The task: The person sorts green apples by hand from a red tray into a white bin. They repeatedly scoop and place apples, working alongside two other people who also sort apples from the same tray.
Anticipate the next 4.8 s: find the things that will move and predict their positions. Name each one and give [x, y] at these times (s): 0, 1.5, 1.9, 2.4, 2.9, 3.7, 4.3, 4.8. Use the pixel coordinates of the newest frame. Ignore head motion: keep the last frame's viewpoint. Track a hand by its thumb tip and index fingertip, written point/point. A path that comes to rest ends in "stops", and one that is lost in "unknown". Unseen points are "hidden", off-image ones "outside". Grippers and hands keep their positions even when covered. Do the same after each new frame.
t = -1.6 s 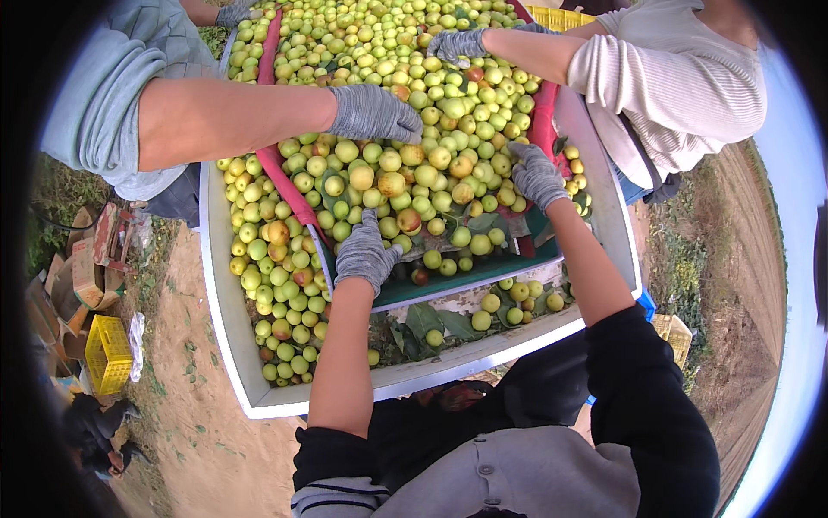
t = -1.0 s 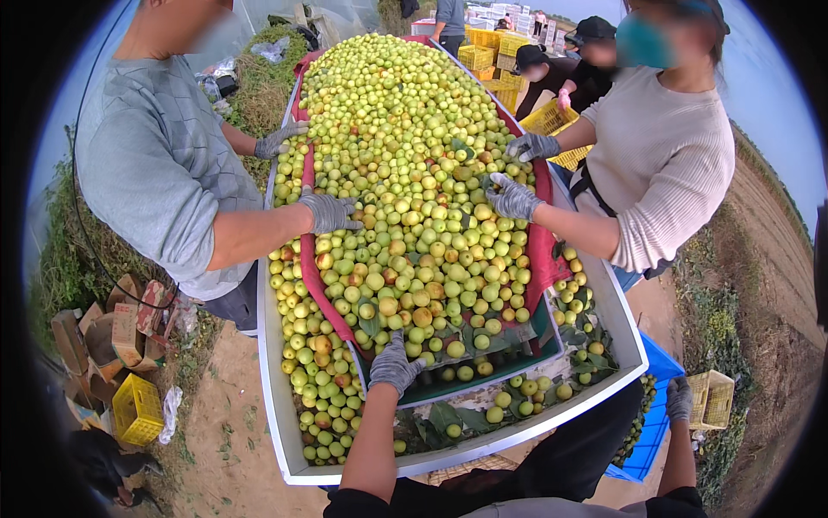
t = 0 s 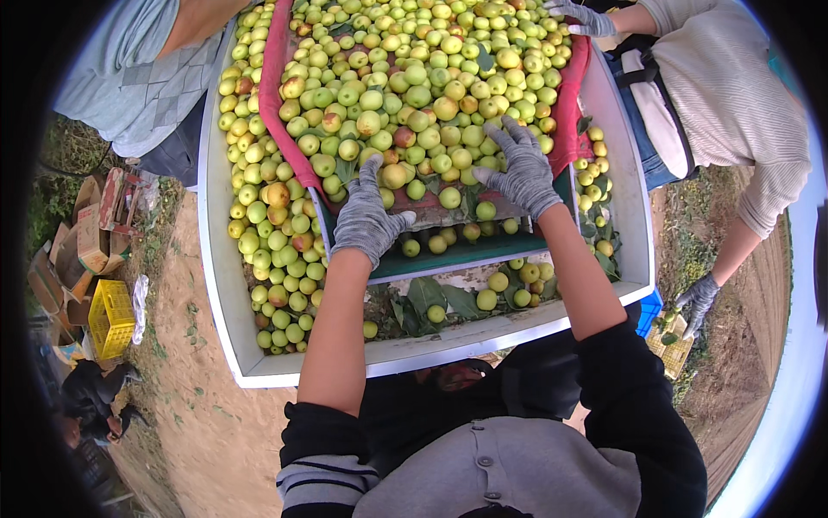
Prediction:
pile of small green apples: [414, 97] [413, 107] [415, 106] [410, 111] [417, 128] [398, 114] [398, 86] [383, 104]
left hand: [408, 219]/[372, 160] [396, 223]/[369, 176] [396, 223]/[373, 173] [397, 225]/[373, 172] [403, 228]/[376, 184] [399, 207]/[363, 175] [405, 220]/[387, 181] [414, 219]/[394, 193]
right hand: [470, 176]/[478, 139] [462, 178]/[466, 140] [472, 167]/[470, 131] [450, 120]/[443, 91] [479, 174]/[486, 132] [399, 127]/[405, 92] [305, 155]/[295, 127] [396, 137]/[390, 122]

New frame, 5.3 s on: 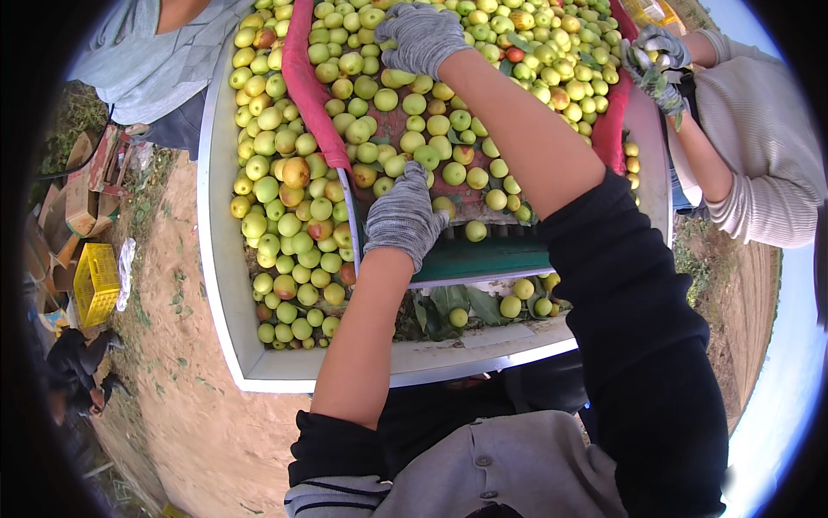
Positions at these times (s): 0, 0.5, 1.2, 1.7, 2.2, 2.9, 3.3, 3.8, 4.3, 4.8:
pile of small green apples: [433, 91] [444, 87] [440, 69] [460, 125] [464, 120] [479, 65] [506, 6] [487, 106] [475, 95] [467, 58]
left hand: [442, 217]/[411, 169] [438, 221]/[415, 167] [438, 228]/[409, 180] [439, 224]/[406, 163] [439, 220]/[407, 166] [427, 195]/[406, 134] [426, 194]/[354, 121] [423, 216]/[389, 138] [425, 226]/[401, 149] [432, 229]/[396, 148]
right hand: [386, 55]/[393, 35] [497, 159]/[497, 134] [391, 87]/[380, 64] [543, 123]/[555, 101] [530, 181]/[543, 155] [512, 143]/[491, 114] [360, 135]/[338, 119] [564, 164]/[562, 120] [572, 107]/[575, 69] [521, 141]/[487, 101]

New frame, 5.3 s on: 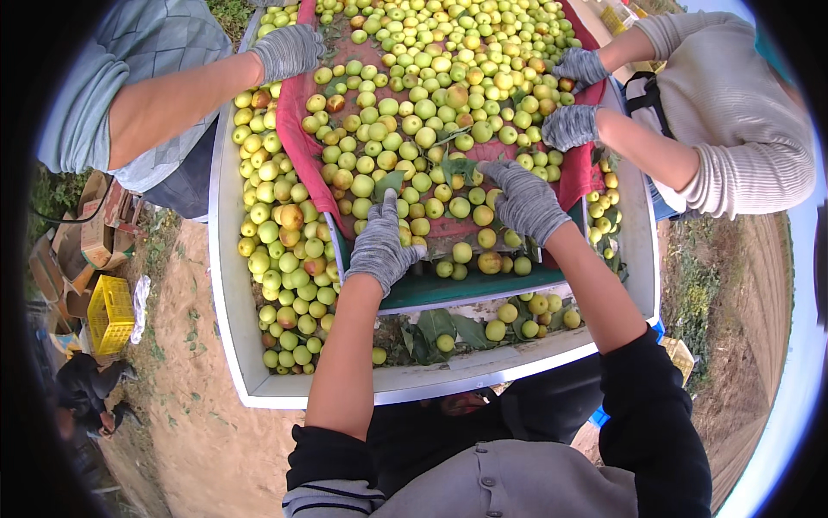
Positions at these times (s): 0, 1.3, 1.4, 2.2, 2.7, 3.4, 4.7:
pile of small green apples: [420, 117] [446, 82] [446, 82] [411, 94] [430, 100] [435, 108] [444, 89]
left hand: [422, 254]/[386, 191] [404, 223]/[395, 191] [404, 223]/[397, 190] [400, 245]/[364, 181] [403, 246]/[370, 192] [410, 252]/[388, 196] [410, 246]/[389, 194]
right hand: [497, 199]/[481, 164] [665, 310]/[683, 290] [664, 287]/[678, 265] [456, 89]/[462, 69] [340, 178]/[334, 149] [449, 152]/[445, 143] [652, 281]/[660, 254]

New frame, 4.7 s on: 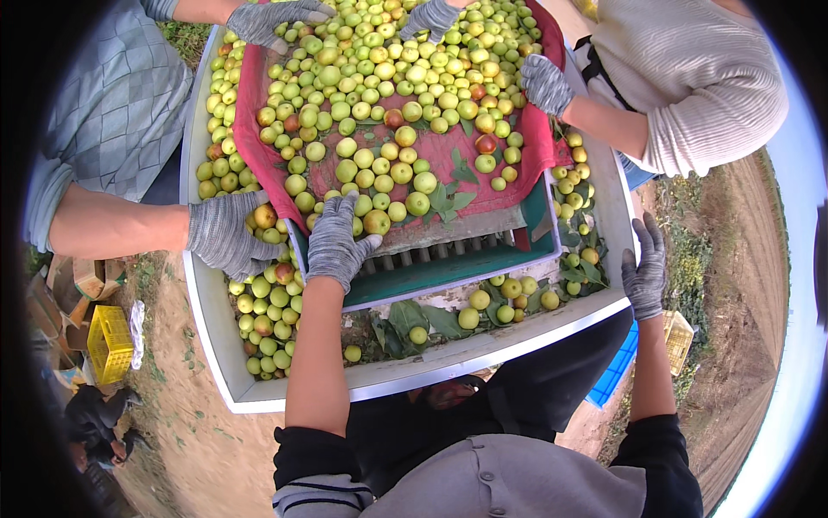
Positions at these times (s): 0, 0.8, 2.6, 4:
pile of small green apples: [388, 84] [364, 85] [365, 106] [358, 92]
left hand: [375, 243]/[350, 194] [373, 240]/[345, 193] [377, 232]/[344, 187] [378, 235]/[328, 178]
right hand: [632, 255]/[637, 225] [403, 95]/[412, 63] [522, 190]/[530, 179] [368, 153]/[357, 132]

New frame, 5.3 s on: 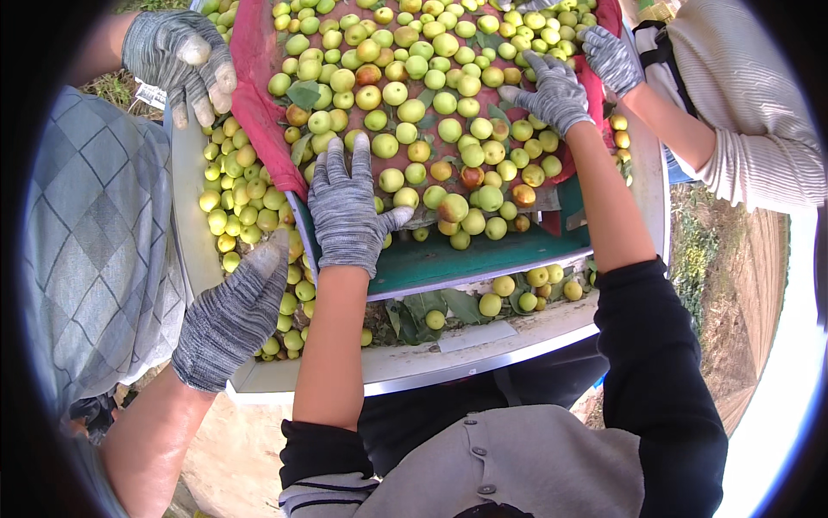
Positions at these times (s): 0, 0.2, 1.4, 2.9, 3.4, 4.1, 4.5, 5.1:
pile of small green apples: [414, 97] [421, 97] [370, 77] [418, 64] [410, 47] [383, 54] [379, 81] [392, 91]
left hand: [402, 214]/[358, 139] [402, 223]/[367, 147] [400, 200]/[341, 133] [399, 223]/[367, 155] [400, 222]/[360, 158] [400, 225]/[343, 152] [402, 219]/[337, 145] [395, 213]/[347, 145]
right hand: [499, 93]/[519, 53] [485, 119]/[499, 79] [309, 91]/[305, 64] [477, 152]/[472, 107] [460, 40]/[475, 17] outside [424, 136]/[401, 104] [498, 127]/[515, 83]

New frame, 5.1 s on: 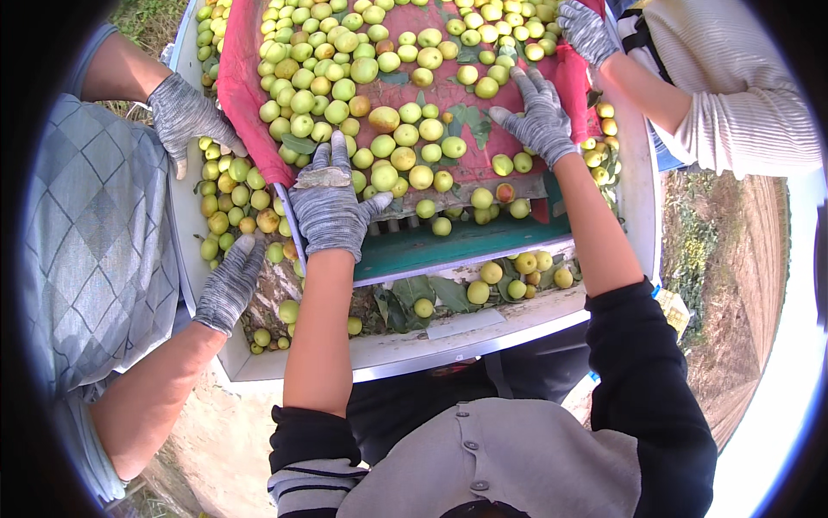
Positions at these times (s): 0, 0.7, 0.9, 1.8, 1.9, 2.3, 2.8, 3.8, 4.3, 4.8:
pile of small green apples: [375, 84] [376, 121] [380, 86] [394, 72] [393, 72] [392, 27] [405, 65] [420, 37] [429, 30] [435, 50]
left hand: [382, 202]/[333, 138] [400, 217]/[404, 152] [410, 220]/[416, 168] [394, 197]/[349, 133] [395, 182]/[347, 121] [359, 58]/[316, 29] [419, 65]/[410, 37] [456, 166]/[451, 135] outside [463, 97]/[467, 68]
right hand: [483, 115]/[499, 72] [475, 124]/[490, 79] [434, 159]/[434, 122] [484, 92]/[485, 54] [502, 63]/[512, 25] [487, 31]/outside [441, 54]/[436, 21] [553, 119]/[573, 101] stops

